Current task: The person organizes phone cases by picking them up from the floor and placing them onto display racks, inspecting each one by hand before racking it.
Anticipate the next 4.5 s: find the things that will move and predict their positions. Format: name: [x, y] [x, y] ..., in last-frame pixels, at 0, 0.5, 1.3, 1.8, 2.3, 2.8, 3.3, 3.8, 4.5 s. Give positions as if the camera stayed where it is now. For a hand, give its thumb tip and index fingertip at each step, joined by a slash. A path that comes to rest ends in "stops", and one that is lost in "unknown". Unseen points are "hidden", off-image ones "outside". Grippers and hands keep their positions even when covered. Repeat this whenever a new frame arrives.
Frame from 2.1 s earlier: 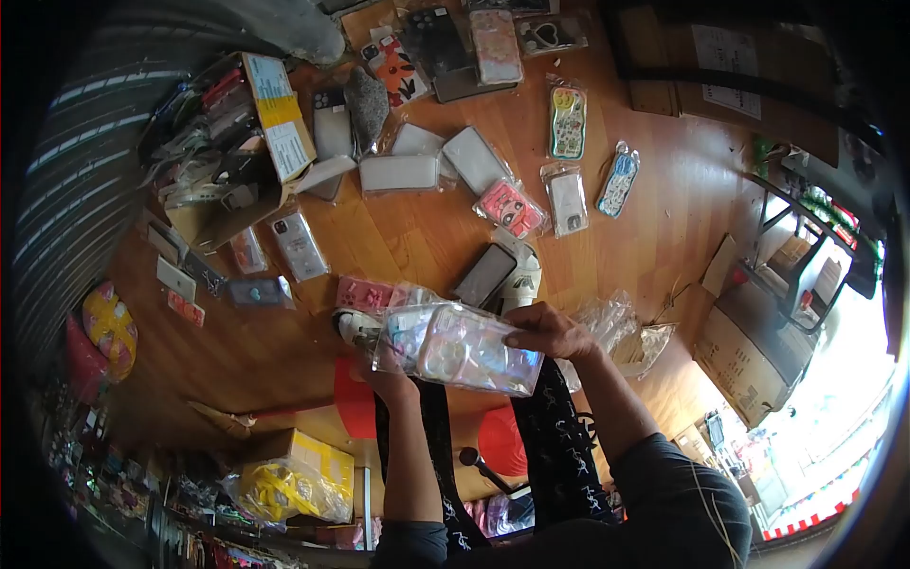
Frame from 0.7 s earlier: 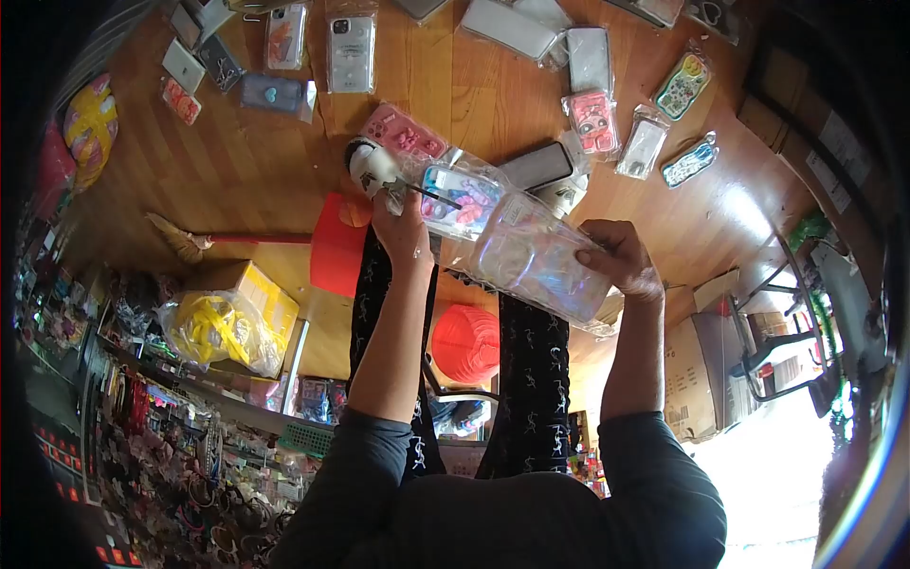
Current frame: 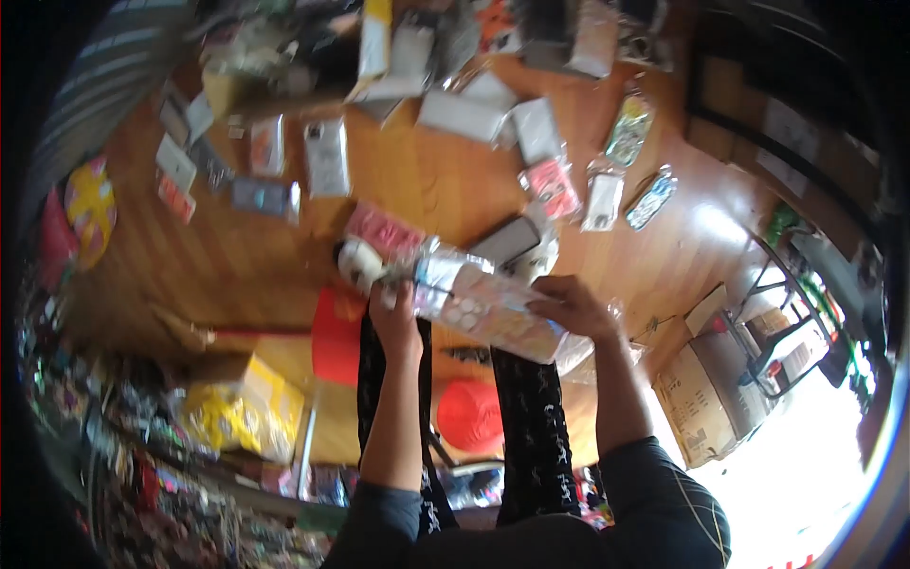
bundle of packaged phone cases on a metal hook: [444, 279] [487, 287] [484, 289] [494, 275] [462, 270] [461, 281] [444, 294] [432, 299] [423, 292]
iridescent pink floral phone case: [500, 316] [491, 296] [487, 299] [496, 284] [464, 276] [463, 283] [446, 295] [432, 300] [425, 293]
iridescent pink floral phone case: [594, 38] [594, 38] [594, 38] [606, 111] [599, 186] [577, 227] [529, 274] [505, 329] [516, 327]
left hand: [406, 284]/[400, 277] [434, 286]/[437, 252] [438, 288]/[422, 270] [459, 272]/[443, 252] [424, 268]/[409, 249] [421, 274]/[406, 261] [405, 284]/[395, 277] [409, 294]/[398, 285] [401, 295]/[382, 288]
right hand: [533, 307]/[533, 297] [517, 292]/[520, 278] [582, 53]/[616, 57] [611, 130]/[611, 128] [618, 213]/[608, 204] [600, 254]/[590, 241] [559, 298]/[552, 285] [538, 338]/[528, 319] [546, 330]/[541, 314]

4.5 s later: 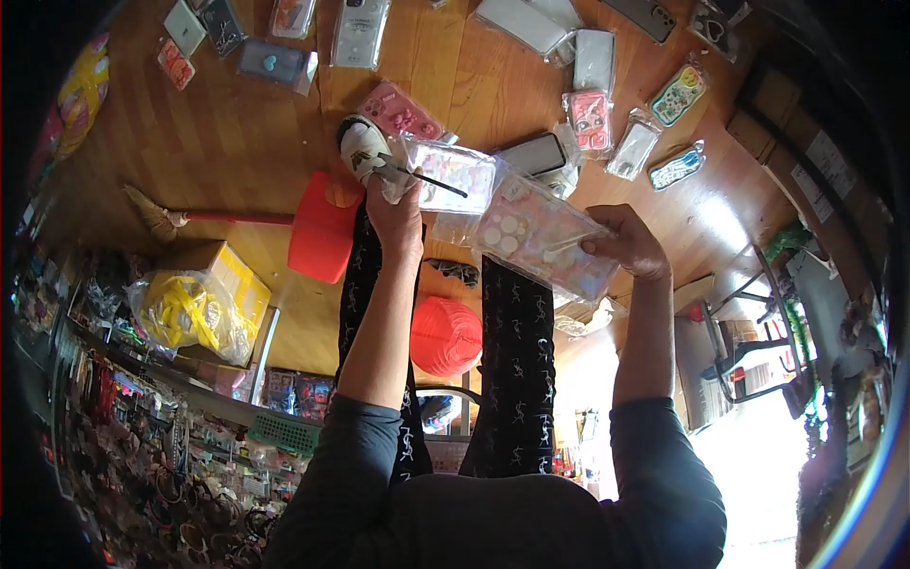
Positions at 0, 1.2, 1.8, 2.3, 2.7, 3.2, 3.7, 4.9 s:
bundle of packaged phone cases on a metal hook: [448, 178] [485, 201] [474, 191] [485, 192] [479, 186] [480, 191] [473, 204] [505, 138]
iridescent pink floral phone case: [546, 238] [492, 188] [459, 223] [479, 209] [474, 201] [460, 209] [477, 212] [529, 151]
left hand: [422, 175]/[400, 164] [435, 178]/[437, 156] [411, 184]/[423, 165] [441, 196]/[432, 156] [430, 185]/[426, 152] [417, 182]/[430, 165] [414, 173]/[433, 158] [464, 117]/[447, 72]
right hand: [584, 246]/[577, 230] [525, 273]/[532, 256] [494, 290]/[498, 278] [504, 245]/[540, 158] [506, 239]/[524, 176] [491, 262]/[500, 203] [494, 212]/[513, 162] [622, 31]/[636, 35]

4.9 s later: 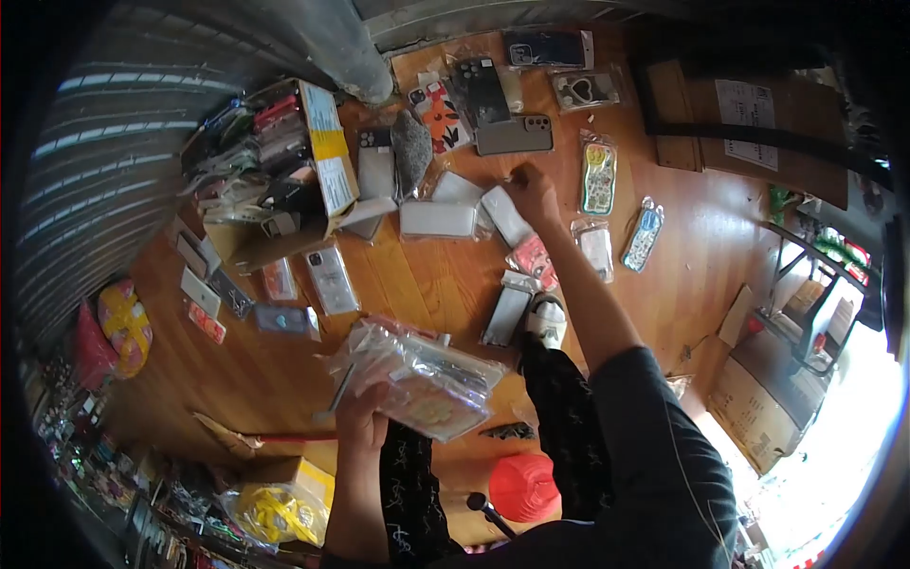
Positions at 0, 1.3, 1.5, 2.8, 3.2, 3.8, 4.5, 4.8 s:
bundle of packaged phone cases on a metal hook: [422, 378] [420, 339] [428, 348] [398, 371] [394, 380] [323, 396] [299, 478] [288, 481]
iridescent pink floral phone case: [419, 398] [419, 362] [427, 374] [395, 395] [392, 404] [325, 423] [311, 495] [301, 495]
black phone case in plastic sleeve: [481, 91] [452, 183] [403, 256] [336, 302] [331, 316] [250, 326] [232, 480] [224, 478]
orange flower phone case: [439, 117] [439, 117] [439, 117] [439, 117] [442, 116] [446, 173] [424, 274] [376, 298]
left hand: [382, 387]/[370, 347] [390, 373]/[341, 290] [396, 384]/[350, 303] [360, 413]/[326, 364] [368, 426]/[334, 378] [271, 446]/[244, 414] [273, 539]/[258, 518] [264, 532]/[249, 513]
right hand: [500, 184]/[514, 175] [457, 194]/[452, 179] [417, 268]/[404, 256] [468, 120]/[483, 111] [453, 125]/[465, 119] [472, 178]/[473, 172] [436, 270]/[436, 258] [383, 300]/[385, 286]

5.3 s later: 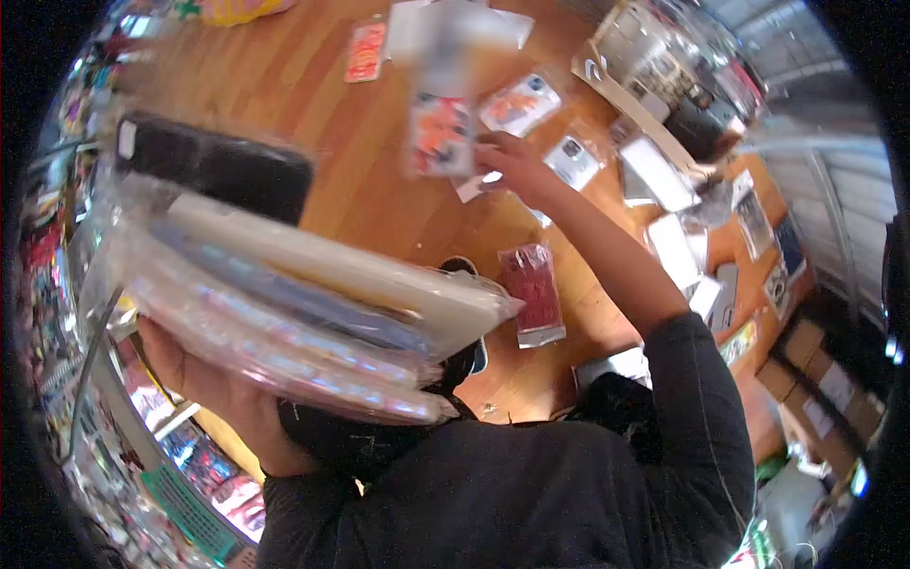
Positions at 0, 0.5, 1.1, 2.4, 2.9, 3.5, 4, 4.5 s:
bundle of packaged phone cases on a metal hook: [291, 306] [417, 382] [312, 297] [699, 342] [711, 340] [708, 333] [708, 328] [720, 343]
iridescent pink floral phone case: [277, 356] [404, 431] [274, 351] [695, 361] [708, 355] [703, 351] [703, 346] [716, 359]
black phone case in plastic sleeve: [213, 168] [413, 261] [283, 118] [762, 250] [772, 252] [765, 249] [764, 246] [776, 260]
orange flower phone case: [439, 135] [402, 117] [402, 117] hidden hidden hidden hidden hidden
taupe phone case: [724, 296] [724, 296] [724, 296] [707, 316] stops
smoky gray and yellow phone case: [752, 223] [752, 223] [752, 223] [744, 264] [739, 277] stops
clear phone case with heart design: [776, 289] [776, 289] [776, 289] [776, 289] [776, 289] [776, 289] [780, 296] [772, 316]
left hand: [168, 330]/[156, 267] [480, 392]/[321, 327] [171, 361]/[166, 253] [771, 339]/[747, 261] [787, 316]/[761, 255] [778, 318]/[749, 256] [779, 310]/[750, 251] [785, 325]/[763, 271]
right hand: [483, 149]/[478, 149] [621, 241]/[628, 238] [739, 305]/[746, 299] [738, 291]/[752, 283] [732, 307]/[748, 298] [761, 286]/[774, 286] [758, 289]/[771, 289] [751, 298]/[756, 299]

